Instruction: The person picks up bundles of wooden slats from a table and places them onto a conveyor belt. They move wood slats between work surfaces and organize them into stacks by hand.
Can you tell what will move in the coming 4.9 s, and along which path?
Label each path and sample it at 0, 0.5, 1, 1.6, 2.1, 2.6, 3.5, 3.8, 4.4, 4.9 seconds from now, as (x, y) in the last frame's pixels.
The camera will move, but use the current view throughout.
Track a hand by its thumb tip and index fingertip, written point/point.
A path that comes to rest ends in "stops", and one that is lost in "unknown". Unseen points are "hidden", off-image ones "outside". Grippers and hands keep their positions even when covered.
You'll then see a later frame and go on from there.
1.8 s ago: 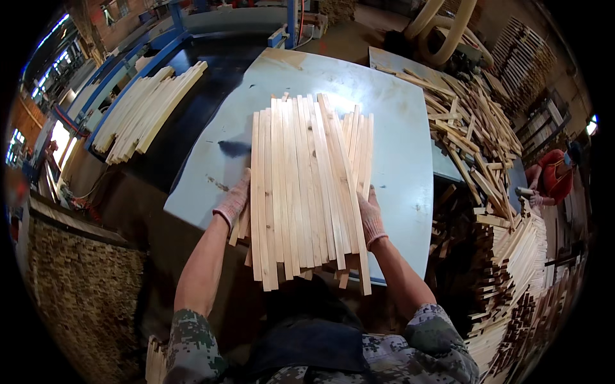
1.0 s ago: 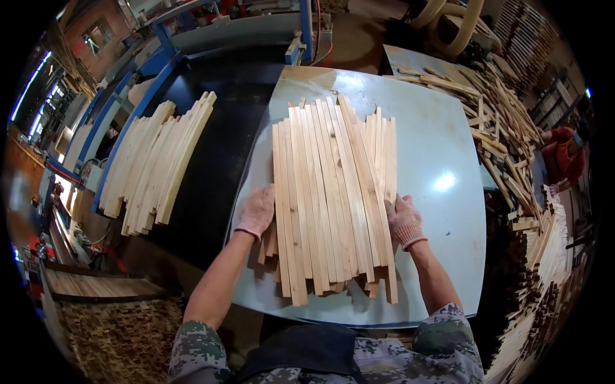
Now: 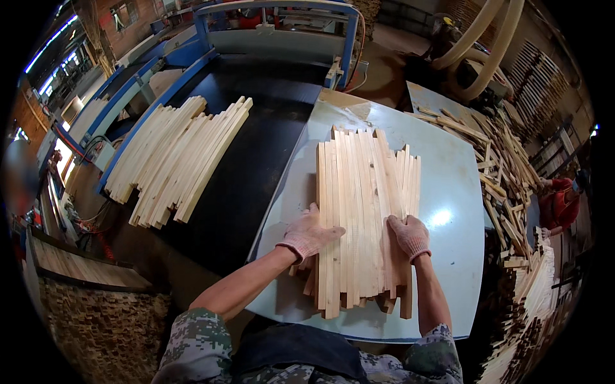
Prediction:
single wide tan slat: hidden hidden (341, 215) (358, 168) (335, 183) (355, 240) (516, 314) (551, 300) hidden hidden
left hand: (338, 230)/(319, 213) (331, 227)/(315, 205) (337, 232)/(311, 205) (350, 231)/(324, 190) (342, 225)/(346, 199) (358, 298)/(366, 271) (468, 334)/(465, 324) (473, 317)/(467, 311) (468, 321)/(464, 314) (384, 356)/(387, 343)
right hand: (390, 217)/(403, 229) (389, 214)/(403, 218) (340, 132)/(346, 129) (367, 76)/(379, 63) (380, 217)/(376, 186) (322, 355)/(318, 351) (480, 343)/(478, 338) (534, 316)/(532, 318) (500, 326)/(495, 324) (456, 332)/(447, 320)

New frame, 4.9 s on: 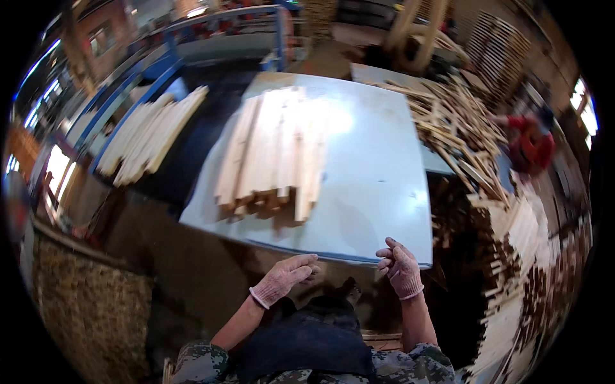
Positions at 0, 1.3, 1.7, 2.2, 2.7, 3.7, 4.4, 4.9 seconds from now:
layer of pale wooden slats: (264, 149) (288, 157) (242, 155) (223, 163) (238, 80) stops
left hand: (306, 269)/(313, 259) (249, 154)/(243, 150) (196, 148)/(195, 144) (165, 153)/(166, 142) (155, 157)/(155, 144) (94, 158)/(87, 150) (147, 251)/(149, 249) (170, 266)/(175, 261)
right hand: (397, 247)/(387, 239) (293, 144)/(310, 156) (230, 138)/(248, 147) (202, 149)/(218, 156) (207, 172)/(224, 164) (247, 152)/(256, 142) (243, 145)/(253, 138) (236, 145)/(246, 138)

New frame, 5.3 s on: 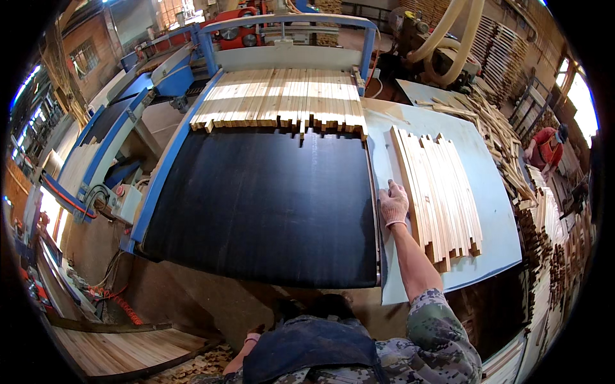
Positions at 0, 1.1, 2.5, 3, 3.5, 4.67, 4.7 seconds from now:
left hand: (262, 330)/(264, 323) (275, 300)/(283, 299) (319, 260)/(307, 247) (320, 260)/(309, 247) (322, 258)/(311, 248) (319, 256)/(312, 242) (319, 255)/(312, 241)
right hand: (383, 191)/(390, 182) (381, 191)/(388, 182) (357, 134)/(362, 134) (367, 130)/(369, 130) (357, 133)/(365, 129) (445, 168)/(454, 158) (454, 170)/(465, 161)

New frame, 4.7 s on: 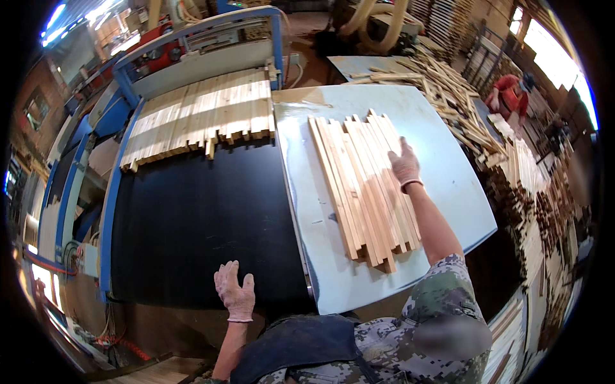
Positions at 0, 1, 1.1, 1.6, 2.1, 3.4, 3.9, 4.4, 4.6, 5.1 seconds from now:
stack of pale wooden slats: (365, 188) (366, 190) (368, 191) (379, 194) stops
left hand: (247, 277)/(237, 264) (332, 231)/(317, 210) (332, 231)/(319, 209) (332, 241)/(332, 221) (362, 337)/(363, 333) (451, 349)/(446, 348) (486, 371)/(481, 372) (488, 380)/(481, 377) stops
right hand: (390, 152)/(403, 137) (405, 206)/(417, 202) (409, 212)/(422, 209) (351, 354)/(353, 354) (352, 381)/(349, 381) outside outside outside outside outside

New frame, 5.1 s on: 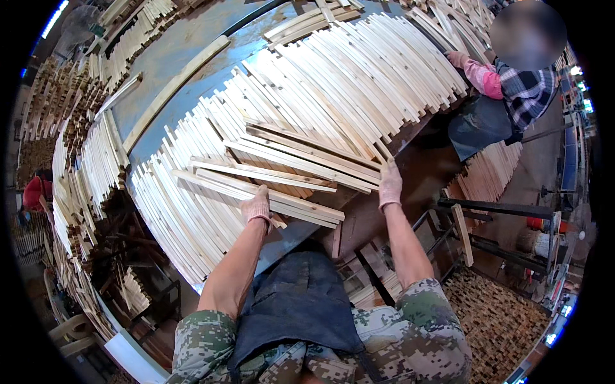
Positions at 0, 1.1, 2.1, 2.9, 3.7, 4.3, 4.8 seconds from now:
small bunch of wooden slats: (288, 175) (273, 157) (268, 170) (254, 253) (387, 355) (381, 316) (375, 308)
left hand: (262, 186)/(258, 199) (270, 175)/(249, 182) (279, 190)/(257, 177) (237, 282)/(220, 247) (357, 368)/(369, 348) (365, 326)/(369, 305) (358, 319)/(363, 299)
right hand: (382, 162)/(383, 157) (317, 158)/(326, 138) (282, 151)/(297, 148) (265, 260)/(284, 251) (386, 359)/(389, 354) (382, 321)/(379, 321) (373, 317)/(376, 316)

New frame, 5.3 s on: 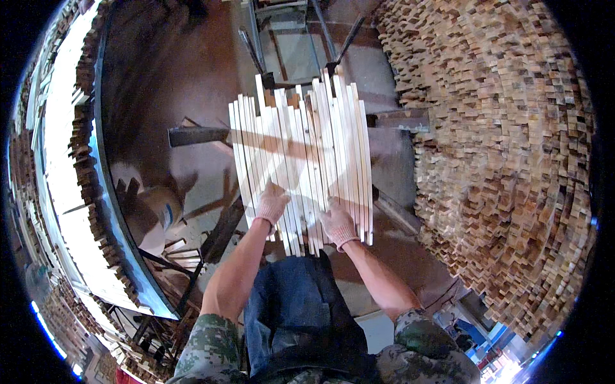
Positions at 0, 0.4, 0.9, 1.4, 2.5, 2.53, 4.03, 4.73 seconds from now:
wide bundle of whitish slats: (85, 245) (85, 245) (85, 245) (85, 245) (101, 269) (100, 269) (112, 275) (125, 286)
left hand: (288, 195)/(278, 186) (278, 238)/(280, 233) (244, 285)/(243, 278) (221, 312)/(221, 309) (147, 302)/(149, 305) (146, 301)/(149, 304) (125, 303)/(129, 301) (149, 311)/(151, 309)
right hand: (319, 212)/(328, 202) (321, 247)/(321, 238) (322, 240)/(327, 240) (218, 263)/(223, 265) (107, 218)/(115, 214) (106, 218)/(115, 214) (94, 240)/(100, 234) (109, 240)/(116, 239)

